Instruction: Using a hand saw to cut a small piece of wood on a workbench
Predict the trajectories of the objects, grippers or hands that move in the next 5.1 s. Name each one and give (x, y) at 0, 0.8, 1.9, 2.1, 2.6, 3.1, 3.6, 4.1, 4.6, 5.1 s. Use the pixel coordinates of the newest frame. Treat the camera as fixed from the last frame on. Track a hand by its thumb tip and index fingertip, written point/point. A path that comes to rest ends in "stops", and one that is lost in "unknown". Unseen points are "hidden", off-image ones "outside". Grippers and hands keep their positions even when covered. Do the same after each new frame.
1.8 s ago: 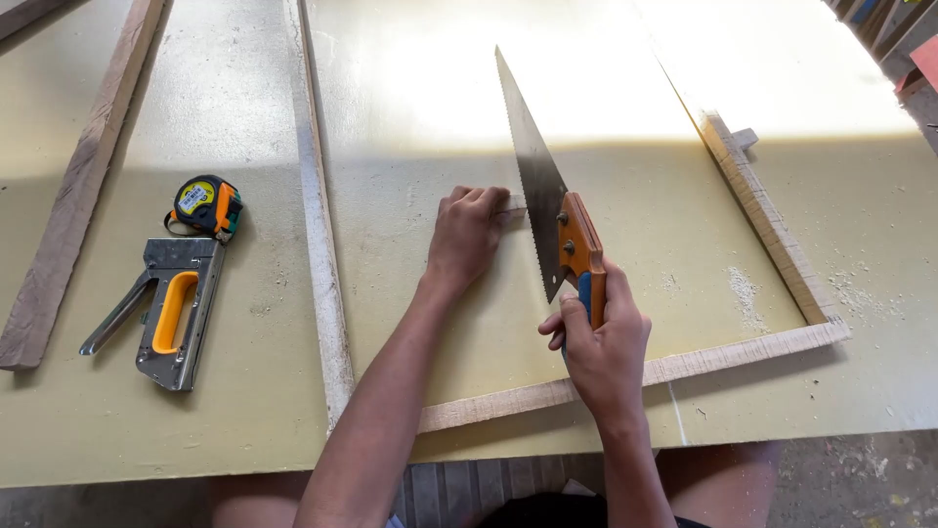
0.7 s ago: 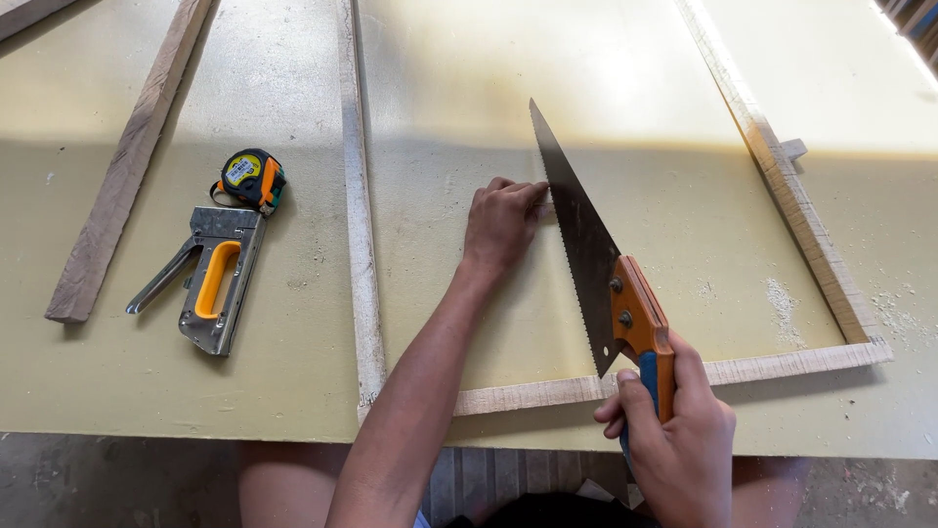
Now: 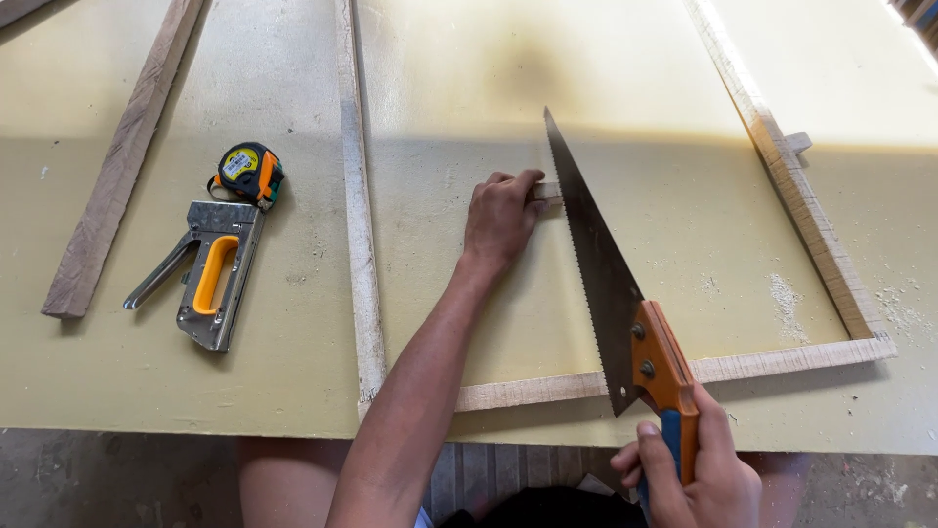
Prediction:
hand saw with orange and blue handle: (616, 305) (594, 274) (589, 254) (581, 223) (581, 230) (569, 189) (591, 262) (571, 183) (601, 274) (578, 192)
left hand: (542, 203)/(541, 182) (541, 200)/(542, 188) (533, 193)/(540, 180) (531, 192)/(542, 178) (527, 193)/(540, 181) (529, 193)/(538, 190) (519, 195)/(538, 189) (526, 196)/(537, 193) (517, 198)/(537, 190) (529, 194)/(537, 183)
right hand: (646, 421)/(667, 380) (618, 388)/(639, 348) (617, 353)/(635, 309) (603, 313)/(618, 279) (607, 324)/(618, 288) (598, 268)/(599, 234) (623, 368)/(638, 323) (600, 259)/(606, 221) (636, 384)/(655, 336) (605, 282)/(614, 241)

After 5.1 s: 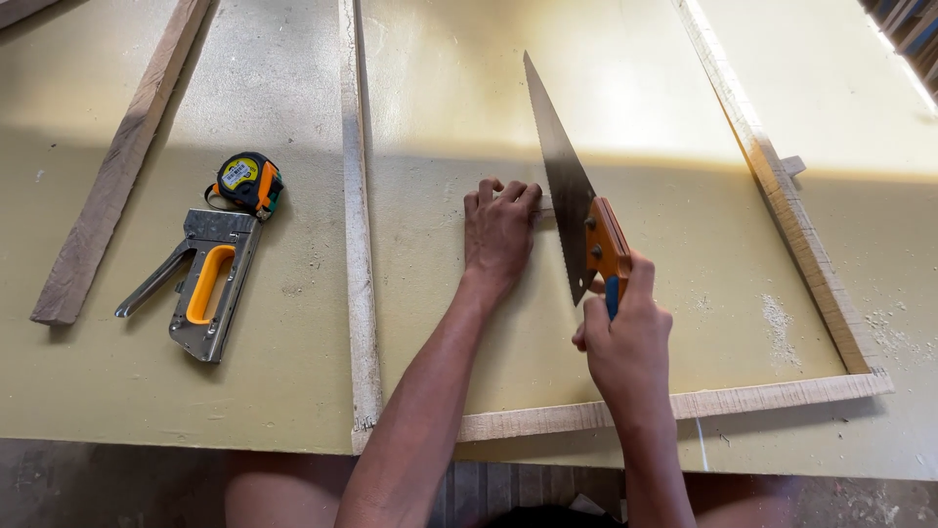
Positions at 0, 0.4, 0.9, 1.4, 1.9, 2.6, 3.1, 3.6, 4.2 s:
hand saw with orange and blue handle: (577, 210) (584, 239) (575, 216) (583, 256) (573, 198) (600, 297) (569, 188) (596, 281) (570, 196)
right hand: (603, 300)/(612, 258) (604, 341)/(621, 298) (599, 311)/(611, 267) (614, 365)/(633, 310) (600, 284)/(611, 245) (627, 420)/(644, 380) (594, 271)/(599, 244) (629, 401)/(641, 355) (593, 285)/(598, 254)

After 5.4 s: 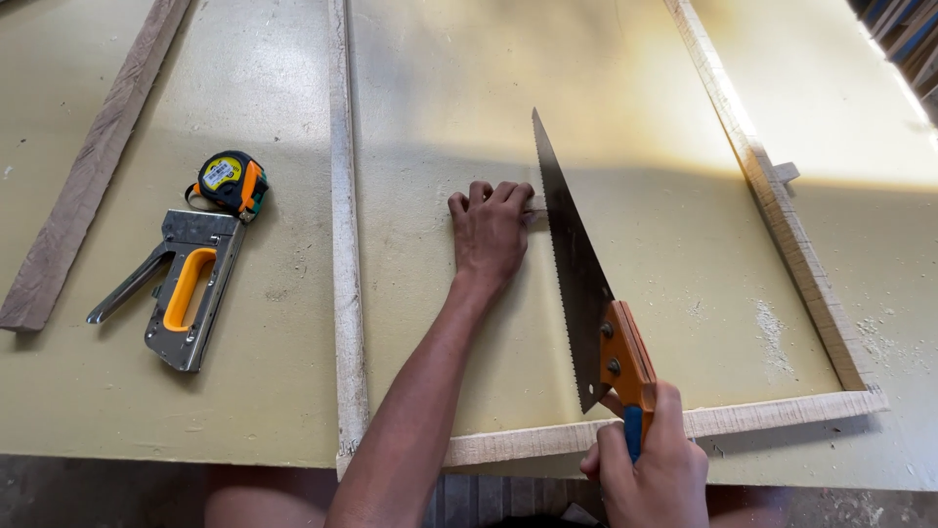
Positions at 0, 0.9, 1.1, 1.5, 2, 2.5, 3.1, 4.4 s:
hand saw with orange and blue handle: (589, 302) (586, 298) (572, 228) (576, 222) (569, 207) (587, 284) (575, 218) (582, 256)
right hand: (614, 432)/(627, 401) (608, 417)/(622, 385) (588, 321)/(594, 307) (593, 319)/(596, 302) (588, 295)/(593, 272) (613, 409)/(626, 375) (596, 312)/(598, 290) (591, 341)/(602, 331)

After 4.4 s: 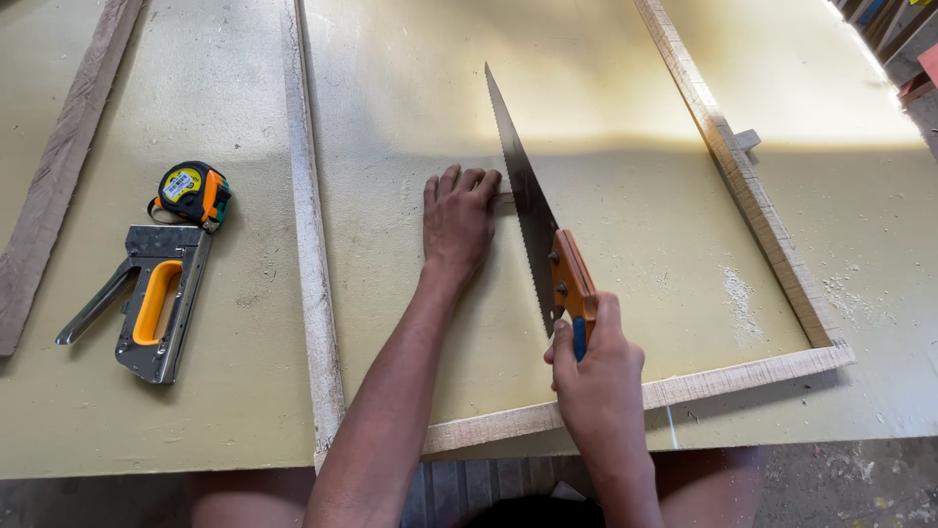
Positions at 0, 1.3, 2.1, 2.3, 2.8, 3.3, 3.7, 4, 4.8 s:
hand saw with orange and blue handle: (544, 238) (555, 260) (554, 276) (556, 279) (549, 279) (539, 246) (520, 180) stops
right hand: (558, 320)/(570, 310) (580, 351)/(592, 352) (574, 372)/(587, 365) (576, 375)/(588, 360) (560, 378)/(594, 312) (565, 340)/(577, 263) (551, 258)/(557, 190) (554, 252)/(562, 181) (553, 253)/(563, 183)

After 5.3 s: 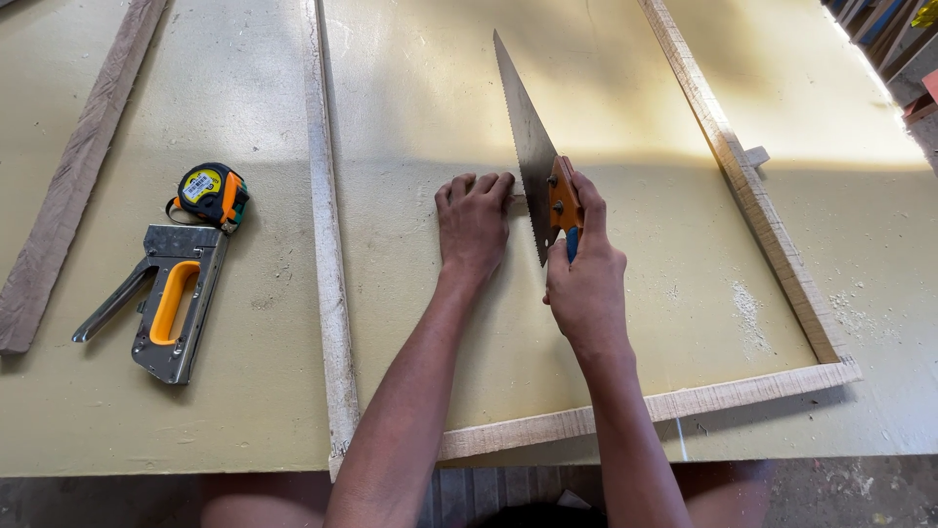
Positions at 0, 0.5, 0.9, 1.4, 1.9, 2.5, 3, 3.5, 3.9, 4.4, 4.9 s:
hand saw with orange and blue handle: (539, 173) (541, 170) (537, 168) (536, 161) (531, 155) (539, 160) (534, 159) (541, 161) (553, 162) (561, 168) (561, 173)
right hand: (566, 245)/(578, 176) (564, 245)/(574, 176) (566, 240)/(574, 174) (559, 235)/(563, 162) (551, 226)/(551, 150) (567, 229)/(573, 163) (557, 227)/(563, 151) (562, 222)/(572, 151) (583, 220)/(594, 153) (590, 232)/(617, 174) (589, 239)/(617, 191)

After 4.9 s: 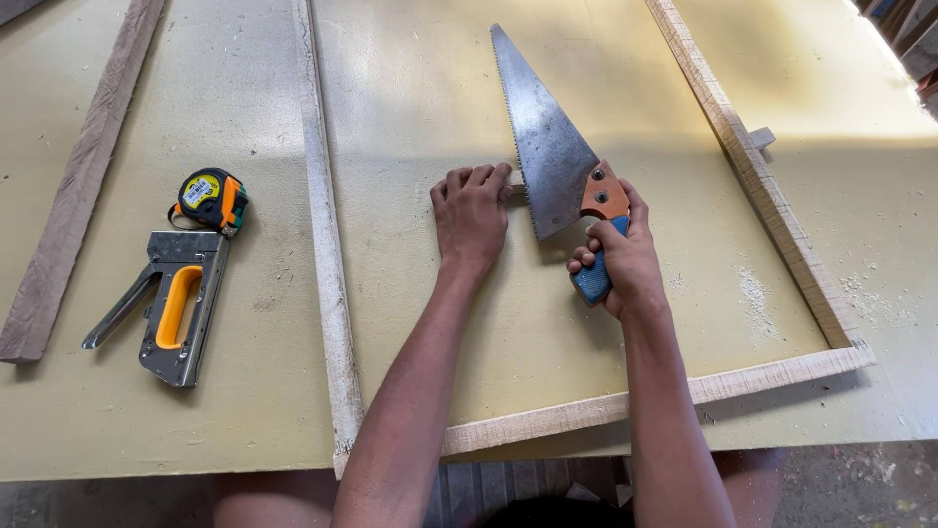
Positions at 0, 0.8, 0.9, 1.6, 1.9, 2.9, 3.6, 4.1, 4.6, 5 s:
hand saw with orange and blue handle: (560, 164) (560, 161) (561, 158) (569, 163) (573, 156) (567, 158) (571, 140) (577, 141) (587, 151) (585, 144)
small wooden block: (511, 180) (511, 180) (513, 180) (517, 184) (518, 182) (513, 177) (493, 165) (473, 158) stops
left hand: (510, 186)/(511, 171) (510, 186)/(510, 172) (513, 186)/(513, 172) (515, 186)/(513, 173) (513, 185)/(512, 174) (508, 182)/(506, 169) (489, 167)/(481, 161) (471, 165)/(463, 159) stops
right hand: (590, 231)/(618, 180) (592, 227)/(621, 176) (595, 226)/(621, 170) (607, 224)/(631, 181) (615, 220)/(635, 170) (605, 224)/(630, 173) (618, 194)/(635, 143) (618, 201)/(641, 152) (632, 211)/(652, 158) (629, 200)/(648, 148)

